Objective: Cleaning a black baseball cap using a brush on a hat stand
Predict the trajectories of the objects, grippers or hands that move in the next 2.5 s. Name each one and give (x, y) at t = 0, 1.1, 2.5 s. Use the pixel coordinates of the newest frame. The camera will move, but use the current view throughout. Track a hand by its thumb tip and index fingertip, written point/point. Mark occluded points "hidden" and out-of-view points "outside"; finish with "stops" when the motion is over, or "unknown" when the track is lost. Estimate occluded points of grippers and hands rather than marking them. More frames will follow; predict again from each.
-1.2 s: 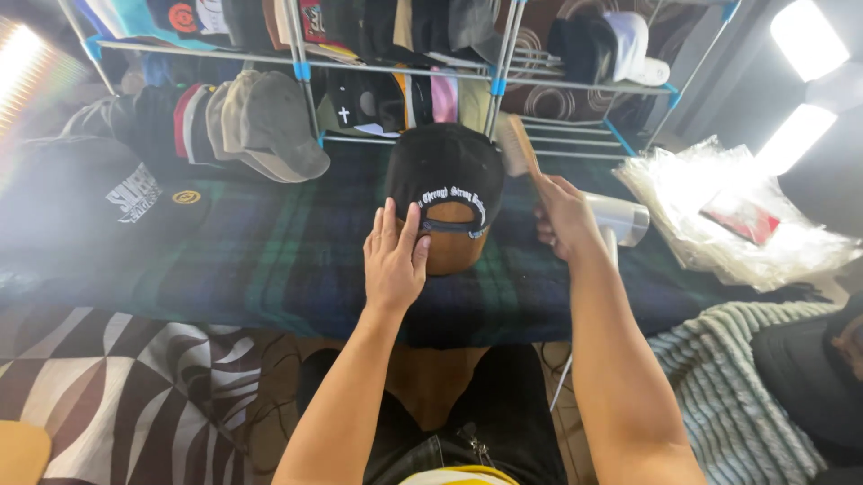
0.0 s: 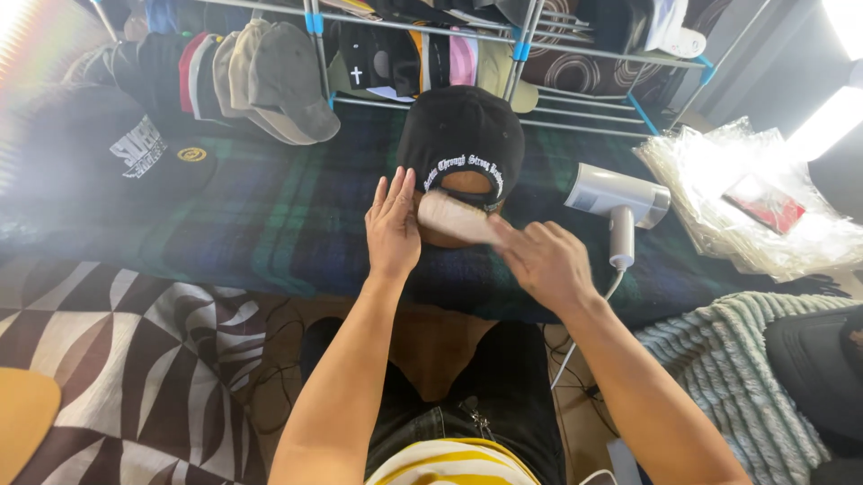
wooden cleaning brush: (462, 221) (532, 175) (507, 96)
right hand: (502, 249)/(497, 226) (546, 183)/(539, 187) (541, 120)/(536, 125)

